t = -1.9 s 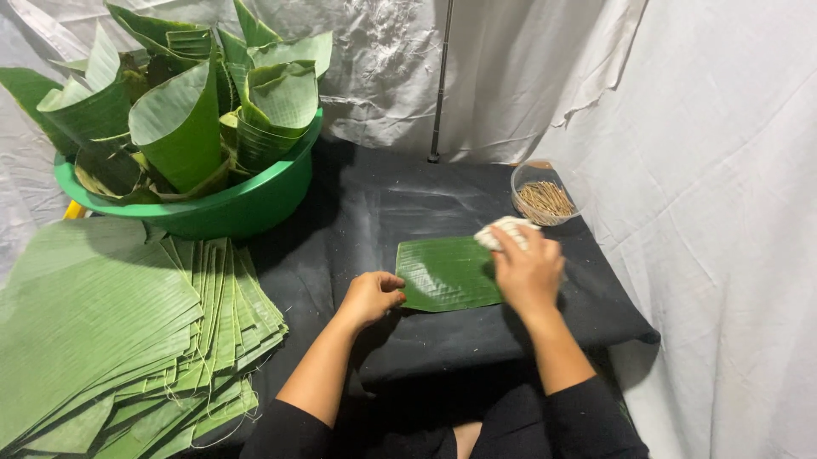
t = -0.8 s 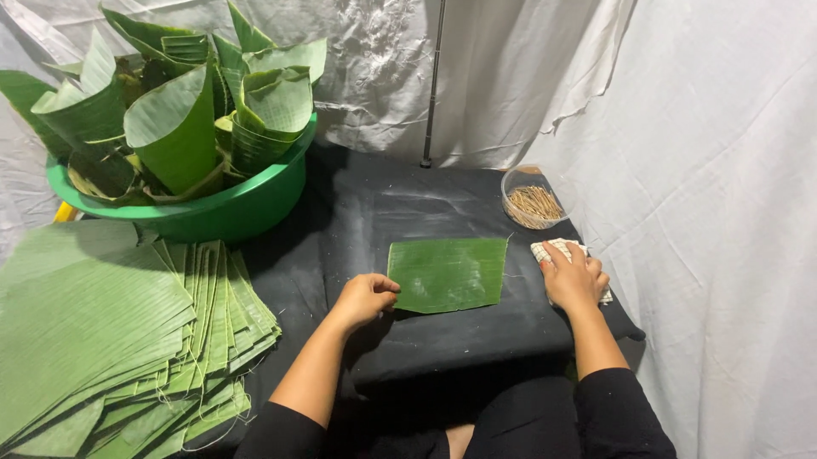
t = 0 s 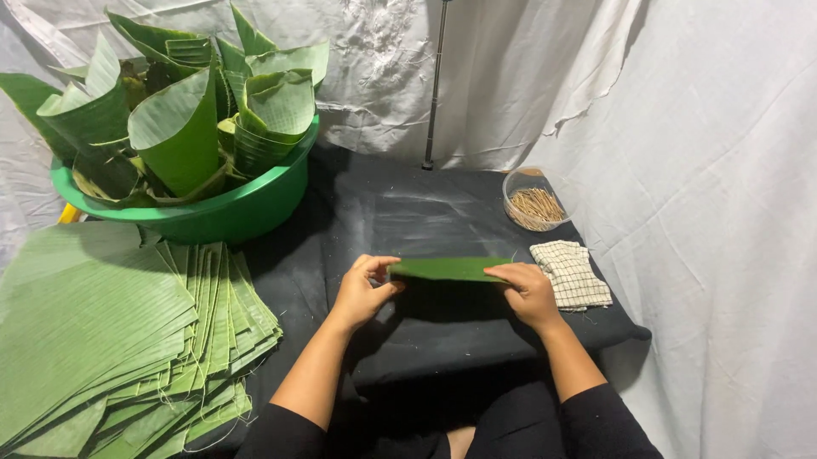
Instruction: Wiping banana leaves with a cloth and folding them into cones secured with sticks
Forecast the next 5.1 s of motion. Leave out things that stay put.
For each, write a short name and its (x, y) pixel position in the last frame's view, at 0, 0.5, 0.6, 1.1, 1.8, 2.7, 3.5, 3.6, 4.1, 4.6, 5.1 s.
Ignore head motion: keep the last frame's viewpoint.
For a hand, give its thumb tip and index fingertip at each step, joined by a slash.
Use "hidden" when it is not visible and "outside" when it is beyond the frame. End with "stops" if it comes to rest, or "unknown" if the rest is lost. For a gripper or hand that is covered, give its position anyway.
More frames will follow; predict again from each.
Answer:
banana leaf piece: (449, 269) (451, 273) (449, 279) (445, 287) (442, 274) (447, 285) (454, 292) (454, 282) (447, 267) (442, 261) (438, 255)
left hand: (405, 289)/(399, 261) (399, 286)/(394, 270) (397, 286)/(390, 267) (392, 279)/(382, 259) (421, 280)/(386, 234) (404, 282)/(426, 259) (427, 304)/(418, 264) (424, 288)/(416, 260) (400, 278)/(409, 269) (400, 267)/(408, 268) (414, 256)/(417, 265)
right hand: (506, 285)/(487, 274) (491, 267)/(491, 266) (486, 273)/(489, 265) (487, 279)/(480, 272) (478, 284)/(462, 273) (491, 253)/(480, 236) (458, 268)/(454, 245) (459, 268)/(455, 244) (489, 283)/(451, 255) (457, 276)/(457, 274) (461, 254)/(466, 266)

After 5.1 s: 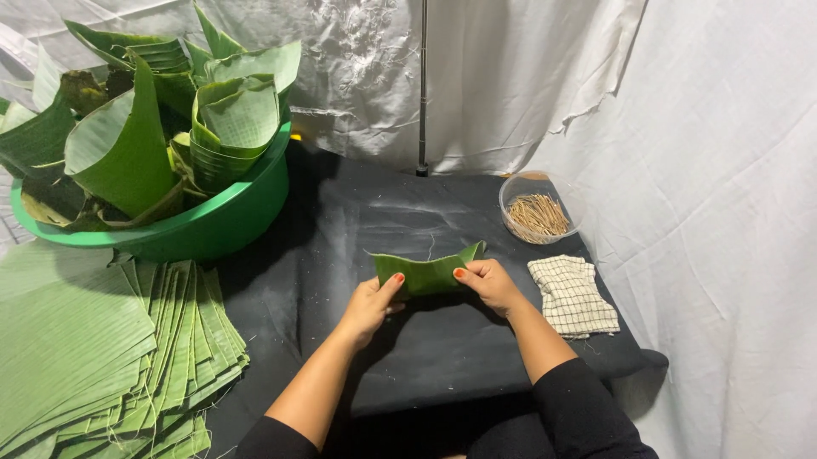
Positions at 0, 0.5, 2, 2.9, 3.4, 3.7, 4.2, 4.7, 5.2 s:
banana leaf piece: (428, 273) (430, 279) (430, 292) (435, 284) (413, 250) (433, 206) (445, 199) (440, 226) (442, 230)
left hand: (400, 276)/(406, 283) (406, 278)/(398, 262) (424, 336)/(415, 330) (432, 315)/(420, 276) (401, 275)/(410, 268) (427, 235)/(433, 236) (456, 227)/(452, 220) (457, 239)/(447, 234) (466, 250)/(458, 242)
right hand: (454, 272)/(458, 285) (449, 286)/(452, 283) (448, 330)/(429, 256) (433, 309)/(424, 258) (451, 256)/(462, 216) (448, 252)/(451, 249) (465, 246)/(473, 239) (483, 259)/(481, 252) (486, 256)/(483, 250)

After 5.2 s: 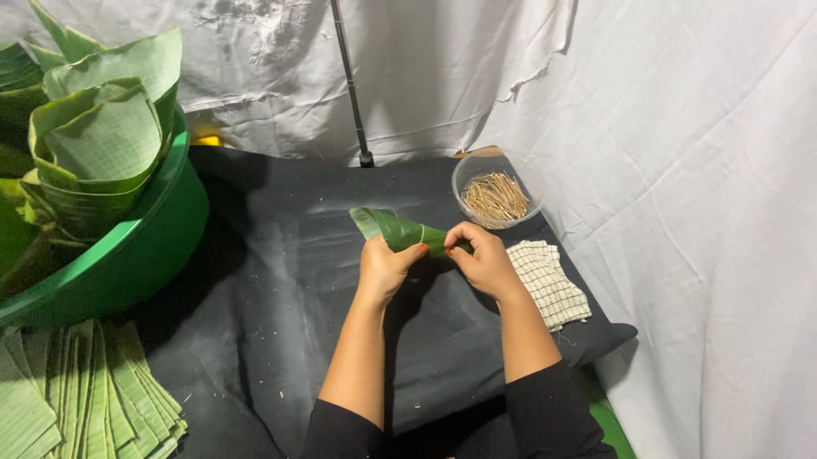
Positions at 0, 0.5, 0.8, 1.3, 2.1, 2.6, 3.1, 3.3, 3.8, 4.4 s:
banana leaf piece: (400, 231) (412, 229) (444, 229) stops
thin wooden stick: hidden hidden hidden hidden hidden hidden hidden hidden (496, 232) (475, 252)
left hand: (428, 250)/(420, 242) (437, 245)/(425, 239) (467, 248)/(454, 243) (469, 247)/(458, 241) stops
right hand: (451, 254)/(447, 248) (520, 216)/(517, 204) (530, 192)/(520, 178) (495, 196)/(495, 200) (492, 196)/(487, 199) (488, 196)/(490, 198) (490, 195)/(497, 198) (492, 189)/(498, 196) (497, 234)/(496, 228) (482, 261)/(479, 260)

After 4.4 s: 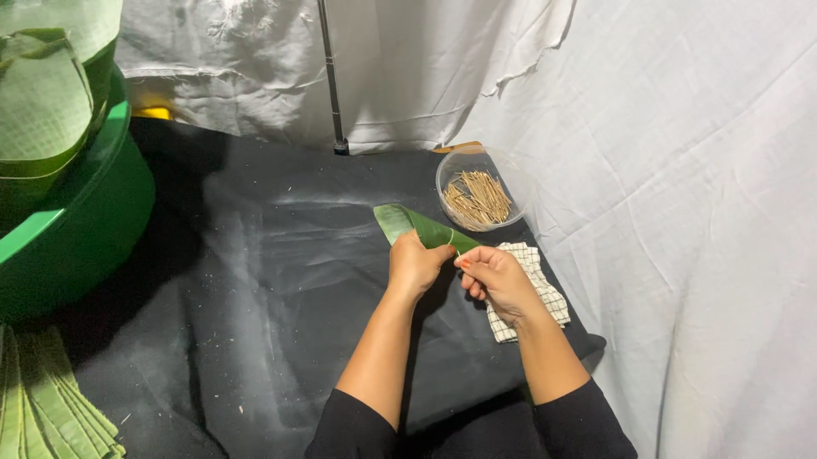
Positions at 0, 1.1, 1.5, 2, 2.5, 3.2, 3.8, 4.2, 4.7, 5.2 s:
banana leaf piece: (425, 229) (427, 232) (426, 234) (427, 233) (424, 231) (428, 227) (450, 193) (448, 194) (532, 246) (513, 261)
thin wooden stick: (457, 254) (457, 253) (454, 256) (455, 256) (453, 256) (455, 254) (470, 241) hidden hidden hidden
left hand: (449, 254)/(443, 243) (452, 257)/(443, 246) (447, 247)/(439, 244) (447, 250)/(443, 245) (444, 248)/(437, 243) (445, 242)/(441, 234) (401, 209)/(356, 187) (468, 233)/(463, 228) (484, 243)/(490, 258) (432, 246)/(428, 241)
right hand: (464, 263)/(461, 262) (463, 259)/(461, 262) (453, 269)/(454, 263) (455, 262)/(456, 260) (454, 268)/(452, 272) (493, 240)/(503, 234) (503, 246)/(505, 244) (485, 252)/(485, 257) (598, 254)/(512, 212) (561, 237)/(517, 207)

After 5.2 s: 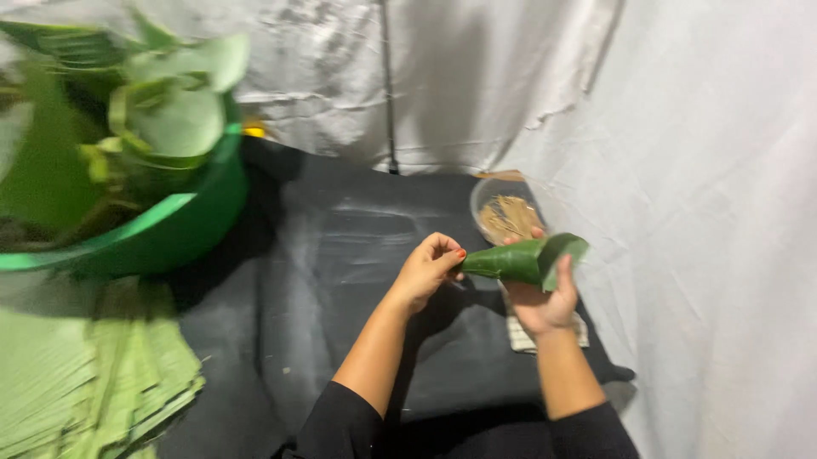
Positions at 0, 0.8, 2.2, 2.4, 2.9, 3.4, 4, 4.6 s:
banana leaf piece: (523, 261) (223, 197) (212, 122) (222, 137) stops
left hand: (461, 254)/(458, 251) (232, 166)/(243, 162) (172, 172)/(191, 155) (82, 221)/(108, 198) outside outside outside outside
right hand: (572, 253)/(537, 227) (381, 148)/(327, 131) (304, 101)/(315, 95) (326, 123)/(343, 118) (213, 234)/(216, 222) (150, 315)/(157, 286) (161, 317)/(174, 287) (189, 312)/(193, 293)

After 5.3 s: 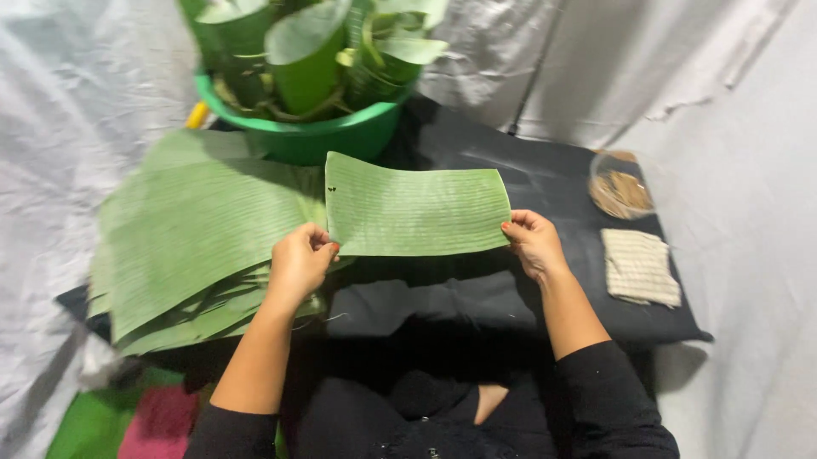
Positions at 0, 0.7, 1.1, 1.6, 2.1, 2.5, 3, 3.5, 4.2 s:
white checked cloth: (640, 266) (637, 279) (629, 274) (599, 241) (520, 245) (524, 243) (494, 234) (558, 238) (566, 238)
banana leaf piece with a small hole: (416, 210) (513, 242) (516, 238) (510, 239) (511, 236) (513, 233) (522, 226) (514, 228) (512, 226)
left hand: (336, 254)/(331, 249) (427, 256)/(423, 245) (436, 248)/(445, 234) (436, 249)/(447, 236) (436, 251)/(446, 236) (444, 251)/(446, 234) (445, 251)/(449, 241) (442, 248)/(444, 241) (441, 250)/(442, 244)
right hand: (500, 226)/(503, 216) (602, 253)/(606, 242) (610, 265)/(619, 258) (591, 241)/(600, 230) (495, 254)/(510, 229) (506, 251)/(508, 227) (481, 245)/(476, 223) (542, 241)/(546, 222) (552, 240)/(555, 226)

